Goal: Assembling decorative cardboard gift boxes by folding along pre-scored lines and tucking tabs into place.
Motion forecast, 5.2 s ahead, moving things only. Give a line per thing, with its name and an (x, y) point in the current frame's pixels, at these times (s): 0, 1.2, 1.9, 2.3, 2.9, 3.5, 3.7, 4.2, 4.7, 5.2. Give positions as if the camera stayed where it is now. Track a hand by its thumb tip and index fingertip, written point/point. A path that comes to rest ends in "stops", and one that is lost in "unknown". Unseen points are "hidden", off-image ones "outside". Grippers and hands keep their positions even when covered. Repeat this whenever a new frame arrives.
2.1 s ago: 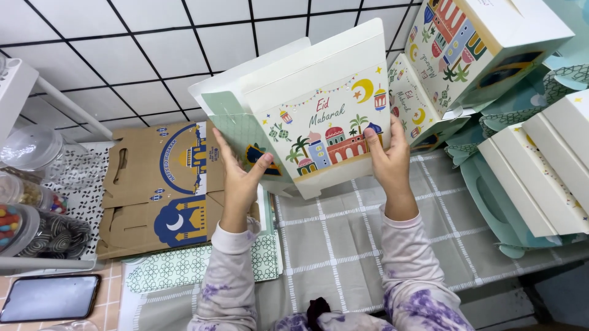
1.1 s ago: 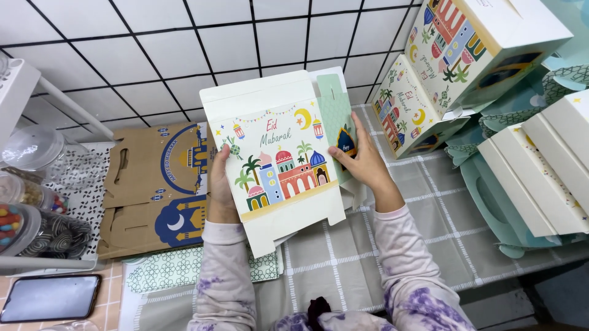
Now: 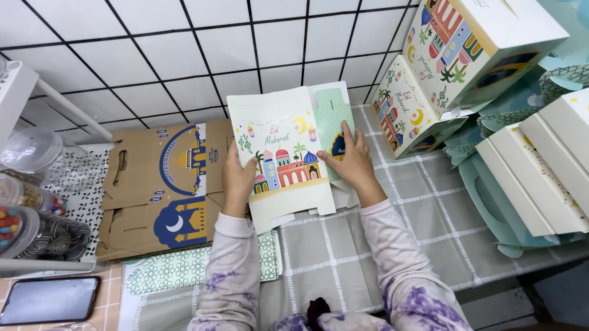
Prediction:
white Eid Mubarak gift box: (289, 154) (283, 164) (296, 153) (296, 151) (305, 151) (310, 146) stops
left hand: (259, 158)/(238, 138) (253, 159)/(225, 140) (258, 154)/(239, 128) (260, 148)/(257, 135) (294, 210)/(268, 155) (266, 200)/(278, 181) (265, 200)/(275, 180) (268, 201)/(279, 182) (273, 203)/(278, 184) (277, 205)/(278, 178)
right hand: (317, 152)/(345, 121) (337, 140)/(332, 131) (356, 144)/(335, 133) (352, 171)/(339, 148) (350, 186)/(359, 156) (354, 180)/(357, 171) (355, 182)/(350, 171) (354, 185)/(340, 167) (330, 190)/(328, 177) (295, 200)/(286, 183)

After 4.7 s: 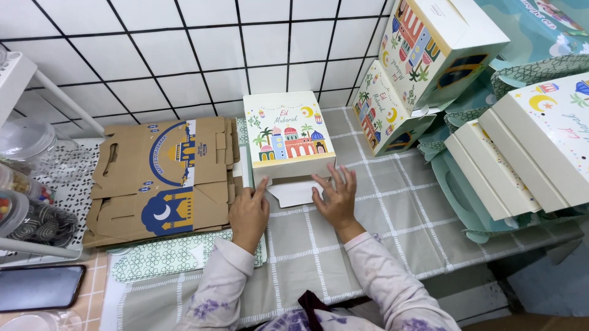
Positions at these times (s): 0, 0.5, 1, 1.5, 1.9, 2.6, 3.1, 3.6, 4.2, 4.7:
left hand: (261, 200)/(265, 181) (263, 201)/(265, 175) (268, 201)/(260, 185) (268, 202)/(262, 188) (273, 199)/(265, 187) (278, 205)/(276, 189) (277, 204)/(277, 199) (285, 209)/(280, 192) (289, 212)/(280, 189) (283, 206)/(280, 185)
right hand: (314, 188)/(313, 175) (282, 199)/(272, 181) (282, 200)/(275, 180) (281, 199)/(275, 179) (279, 206)/(278, 177) (278, 206)/(287, 193) (282, 207)/(284, 202) (288, 196)/(288, 189) (356, 172)/(361, 164) (335, 188)/(340, 163)

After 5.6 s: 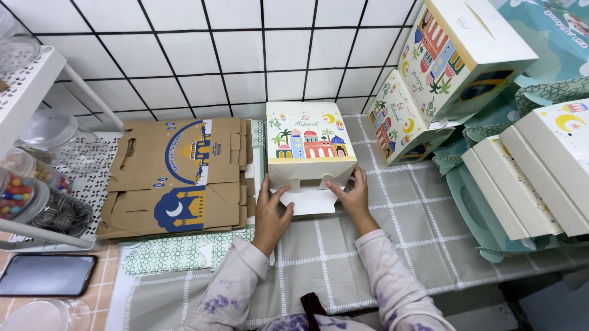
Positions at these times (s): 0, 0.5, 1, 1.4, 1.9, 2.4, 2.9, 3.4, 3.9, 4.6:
white Eid Mubarak gift box: (309, 150) (308, 158) (307, 159) (305, 160) (308, 164) (312, 146) (310, 139) (310, 139) (312, 138) (312, 129)
left hand: (292, 202)/(289, 185) (296, 202)/(260, 174) (302, 203)/(263, 167) (299, 203)/(259, 168) (302, 207)/(263, 171) (307, 169)/(253, 127) (299, 162)/(251, 124) (301, 162)/(252, 120) (304, 172)/(251, 120) (296, 173)/(245, 117)
right hand: (327, 184)/(352, 161) (321, 187)/(354, 162) (320, 185)/(349, 159) (321, 186)/(351, 159) (327, 182)/(356, 154) (328, 157)/(362, 116) (328, 153)/(368, 109) (330, 151)/(373, 107) (331, 161)/(384, 105) (330, 164)/(385, 108)

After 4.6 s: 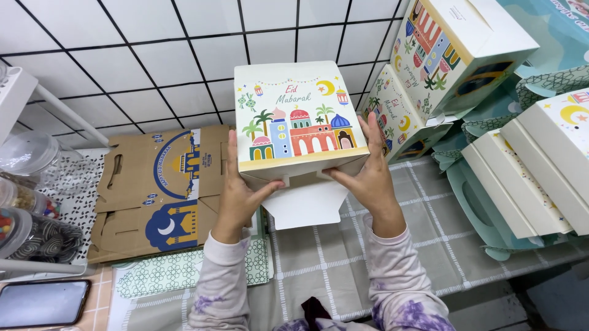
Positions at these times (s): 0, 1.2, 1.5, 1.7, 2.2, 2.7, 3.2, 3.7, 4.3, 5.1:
white Eid Mubarak gift box: (299, 138) (295, 154) (294, 145) (291, 142) (297, 140) (296, 144) (296, 145) (294, 145) (287, 141) (297, 134)
left hand: (286, 185)/(227, 130) (290, 183)/(208, 131) (274, 174)/(201, 138) (263, 169)/(239, 140) (267, 175)/(274, 151) (266, 166)/(275, 170) (272, 167)/(274, 167) (275, 168)/(259, 155) (290, 177)/(281, 162) (272, 175)/(256, 145)
right hand: (322, 173)/(375, 112) (315, 171)/(366, 112) (341, 178)/(360, 125) (358, 212)/(335, 164) (328, 159)/(330, 155) (335, 153)/(332, 162) (330, 154)/(332, 165) (332, 153)/(353, 124) (325, 175)/(326, 170) (336, 168)/(342, 160)

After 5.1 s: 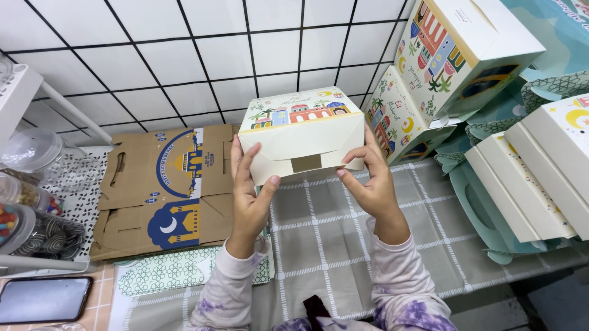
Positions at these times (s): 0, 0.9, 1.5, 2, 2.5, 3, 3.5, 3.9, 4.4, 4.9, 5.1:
white Eid Mubarak gift box: (301, 134) (303, 150) (302, 155) (303, 150) (302, 148) (297, 156) (302, 148) (305, 149) (308, 142) (317, 170) (322, 179)
left hand: (275, 175)/(260, 145) (284, 173)/(232, 136) (282, 169)/(232, 135) (286, 172)/(233, 135) (279, 177)/(226, 138) (282, 167)/(234, 130) (293, 174)/(248, 129) (271, 157)/(249, 137) (277, 179)/(259, 135) (278, 172)/(263, 143) (285, 178)/(279, 151)
right hand: (339, 169)/(345, 161) (335, 163)/(369, 122) (330, 162)/(365, 120) (334, 163)/(370, 120) (336, 169)/(372, 123) (315, 161)/(357, 112) (313, 176)/(355, 115) (341, 146)/(350, 129) (339, 176)/(359, 132) (362, 168)/(380, 137) (380, 164)/(374, 137)

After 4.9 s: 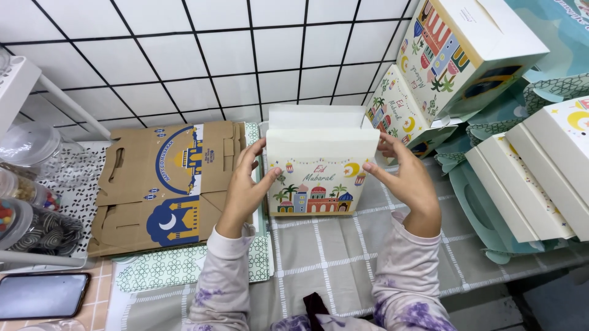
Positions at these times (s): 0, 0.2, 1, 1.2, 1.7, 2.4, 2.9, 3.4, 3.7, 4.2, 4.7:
white Eid Mubarak gift box: (318, 167) (323, 177) (323, 179) (324, 179) (324, 180) (322, 180) (318, 176) (321, 173) (320, 172) stops
left hand: (278, 168)/(264, 139) (286, 175)/(279, 147) (289, 213)/(255, 134) (288, 213)/(258, 136) (289, 208)/(280, 154) (292, 209)/(254, 131) (318, 216)/(276, 145) (333, 217)/(314, 176) (332, 214)/(317, 174) (326, 215)/(313, 161) (325, 201)/(317, 180)
right hand: (362, 166)/(381, 135) (381, 162)/(375, 135) (402, 174)/(364, 156) (423, 155)/(383, 140) (391, 162)/(377, 126) (381, 192)/(352, 143) (373, 173)/(361, 156) (323, 213)/(330, 195) (318, 210)/(318, 188) (321, 206)/(319, 200) (325, 188)/(323, 187)

